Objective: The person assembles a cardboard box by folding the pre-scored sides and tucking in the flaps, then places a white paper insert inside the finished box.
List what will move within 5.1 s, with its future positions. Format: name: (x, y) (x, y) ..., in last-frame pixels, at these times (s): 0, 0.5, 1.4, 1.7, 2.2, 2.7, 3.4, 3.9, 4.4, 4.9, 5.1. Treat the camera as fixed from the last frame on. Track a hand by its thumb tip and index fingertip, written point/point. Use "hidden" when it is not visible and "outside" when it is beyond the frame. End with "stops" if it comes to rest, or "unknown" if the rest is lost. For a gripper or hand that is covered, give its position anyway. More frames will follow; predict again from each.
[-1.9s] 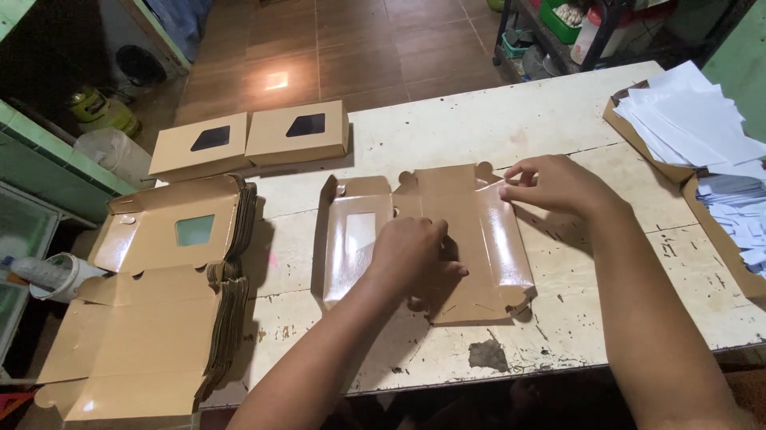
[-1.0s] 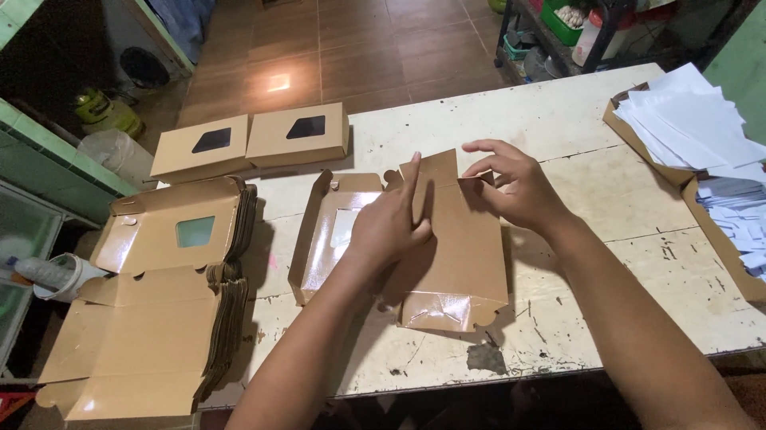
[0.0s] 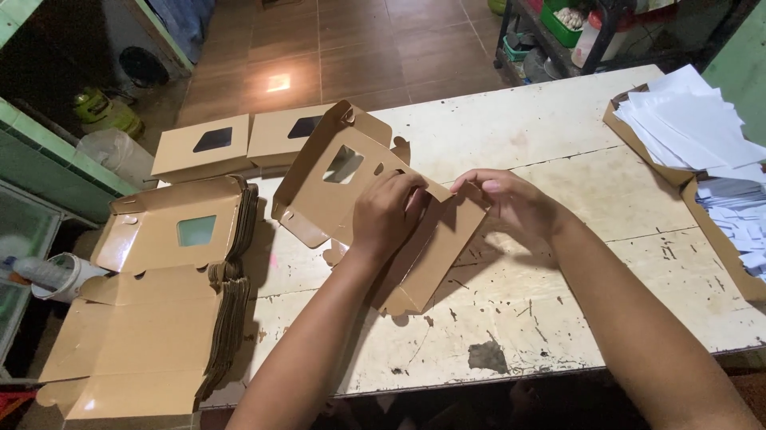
brown cardboard box with window lid: (381, 213) (381, 207) (379, 205) (371, 204) (371, 205) (396, 197) (436, 153) (439, 156) (435, 170) (418, 193) (417, 190)
left hand: (423, 188)/(421, 186) (441, 201)/(440, 200) (446, 201)/(449, 197) (438, 191)/(441, 196) (437, 197)/(440, 196) (441, 205)/(450, 190) (434, 216)/(442, 209) (446, 210)/(448, 207) (448, 220)/(451, 216) (452, 207)/(458, 208) (463, 215)/(465, 211)
right hand: (484, 185)/(448, 194) (453, 210)/(455, 210) (459, 177)/(436, 174) (441, 199)/(436, 176) (449, 200)/(451, 183) (489, 168)/(485, 162) (504, 151)/(506, 148) (480, 210)/(480, 206) (492, 215)/(484, 215) (486, 203)/(493, 213) (476, 217)/(489, 217)

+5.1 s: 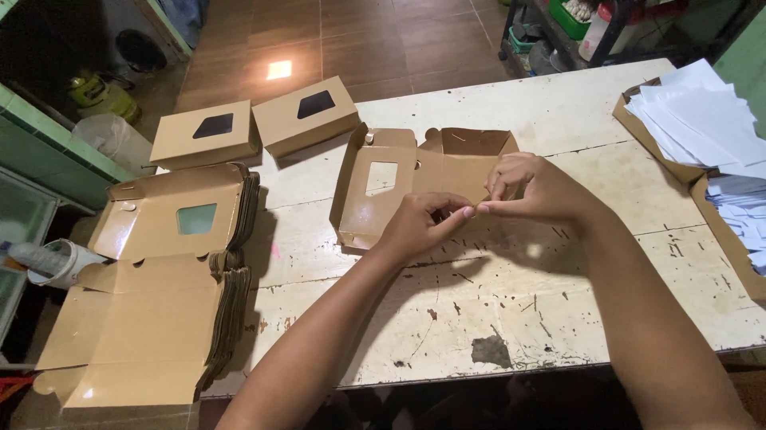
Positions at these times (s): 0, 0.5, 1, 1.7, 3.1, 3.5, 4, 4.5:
brown cardboard box with window lid: (425, 182) (412, 184) (413, 183) (409, 185) (430, 101) (419, 132) (462, 137) (472, 131)
left hand: (472, 207)/(474, 204) (465, 205)/(468, 206) (467, 206)/(474, 205) (467, 204)/(475, 193) (430, 179)/(441, 174) (415, 165)/(391, 141) (429, 173)/(436, 163) (439, 180)/(433, 149)
right hand: (484, 210)/(497, 211) (483, 206)/(496, 204) (487, 211)/(496, 204) (485, 213)/(484, 176) (500, 151)/(534, 150) (462, 209)/(485, 198) (449, 203)/(449, 207) (443, 196)/(441, 197)

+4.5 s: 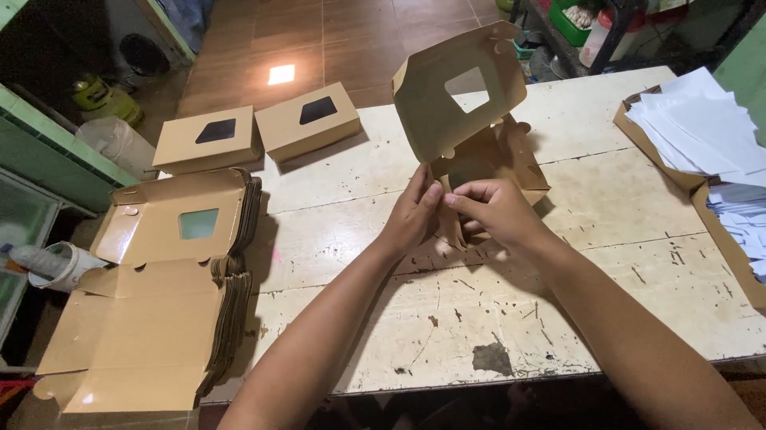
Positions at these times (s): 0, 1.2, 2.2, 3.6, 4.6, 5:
brown cardboard box with window lid: (469, 137) (507, 180) (506, 180) (436, 142) (403, 148) (399, 140)
left hand: (437, 186)/(431, 155) (441, 194)/(447, 156) (446, 196)/(442, 171) (371, 155)/(387, 149) (436, 190)/(406, 155) (433, 198)/(430, 183)
right hand: (440, 202)/(438, 203) (443, 194)/(450, 193) (437, 207)/(453, 206) (504, 146)/(491, 146) (474, 167)/(473, 159) (457, 189)/(458, 165)

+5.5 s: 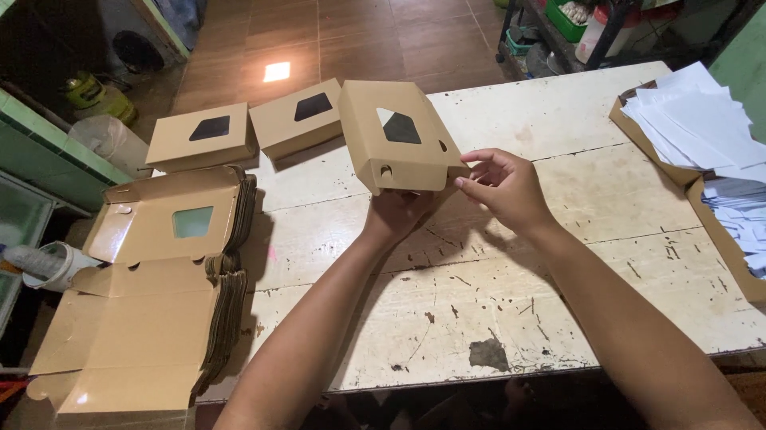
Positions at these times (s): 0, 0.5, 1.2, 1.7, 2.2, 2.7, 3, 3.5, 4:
brown cardboard box with window lid: (401, 143) (398, 141) (396, 140) (398, 139) (411, 135) (420, 144) (412, 150) (391, 180) (394, 181)
left hand: (435, 188)/(432, 195) (432, 177)/(434, 181) (433, 177)/(434, 189) (442, 184)/(434, 192) (448, 189)/(441, 195) (434, 179)/(418, 147) (431, 176)/(428, 165) (447, 190)/(445, 186) (447, 193)/(446, 191)
right hand: (458, 185)/(463, 160) (460, 181)/(465, 158) (462, 177)/(467, 158) (458, 180)/(467, 162) (448, 198)/(467, 149) (472, 174)/(467, 159) (462, 175)/(465, 168) (462, 180)/(462, 174) (456, 181)/(461, 181)

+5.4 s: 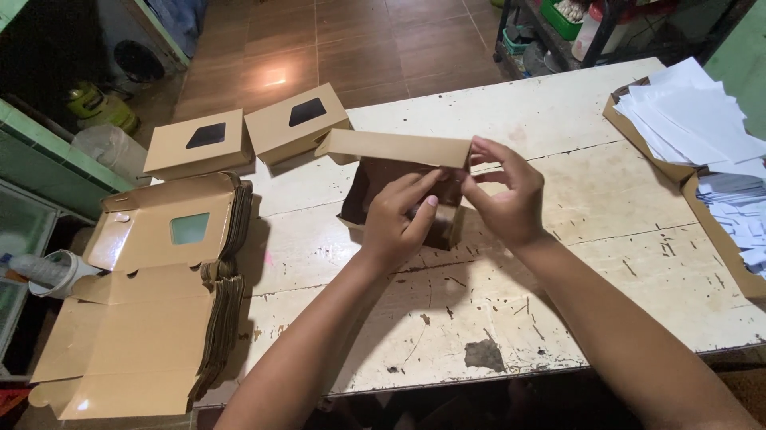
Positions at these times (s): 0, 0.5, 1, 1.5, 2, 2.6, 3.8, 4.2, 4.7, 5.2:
brown cardboard box with window lid: (401, 179) (467, 183) (458, 174) (493, 174) (495, 175) (496, 177) (492, 173) (484, 164) (483, 158) (451, 172)
left hand: (431, 196)/(440, 171) (385, 173)/(366, 157) (384, 163)/(383, 154) (422, 186)/(424, 177) (428, 187)/(425, 182) (430, 188)/(425, 180) (441, 194)/(433, 186) (433, 196)/(407, 143) (427, 206)/(390, 138) (409, 191)/(374, 145)
right hand: (461, 175)/(476, 138) (547, 141)/(542, 103) (459, 206)/(468, 216) (443, 191)/(452, 192) (440, 193)/(444, 202) (441, 189)/(441, 193) (440, 184)/(454, 182) (437, 182)/(444, 182) (448, 245)/(433, 202) (475, 186)/(475, 167)

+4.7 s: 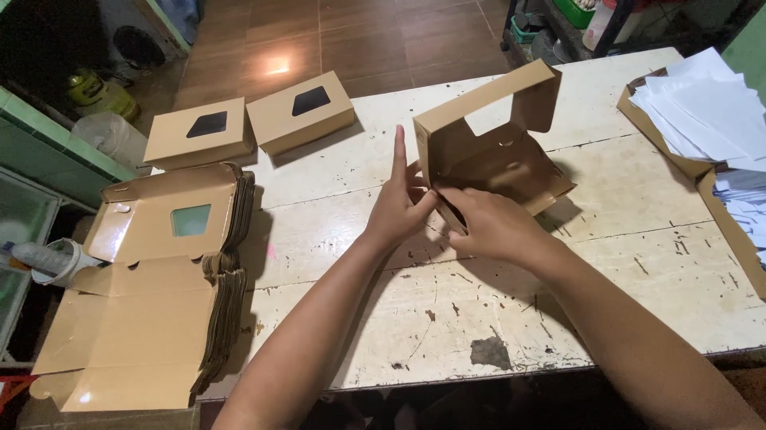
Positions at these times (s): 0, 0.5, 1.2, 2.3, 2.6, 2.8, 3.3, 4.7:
brown cardboard box with window lid: (493, 149) (459, 163) (459, 155) (437, 150) (454, 153) (459, 169) (446, 158) (454, 159)
white paper liner sheet: hidden hidden (685, 104) (420, 184) (450, 208) (449, 215) stops
small white paper slip: hidden hidden hidden hidden hidden hidden outside (468, 203)
left hand: (434, 199)/(397, 127) (415, 183)/(379, 135) (408, 175)/(383, 129) (377, 172)/(342, 126) (393, 172)/(354, 116) (401, 180)/(367, 123) (394, 174)/(364, 122) (395, 181)/(366, 118)
right hand: (455, 239)/(440, 195) (485, 179)/(485, 159) (707, 144)/(710, 120) (441, 211)/(440, 204) (475, 203)/(476, 192) (576, 160)/(581, 156) outside (473, 196)/(471, 199)

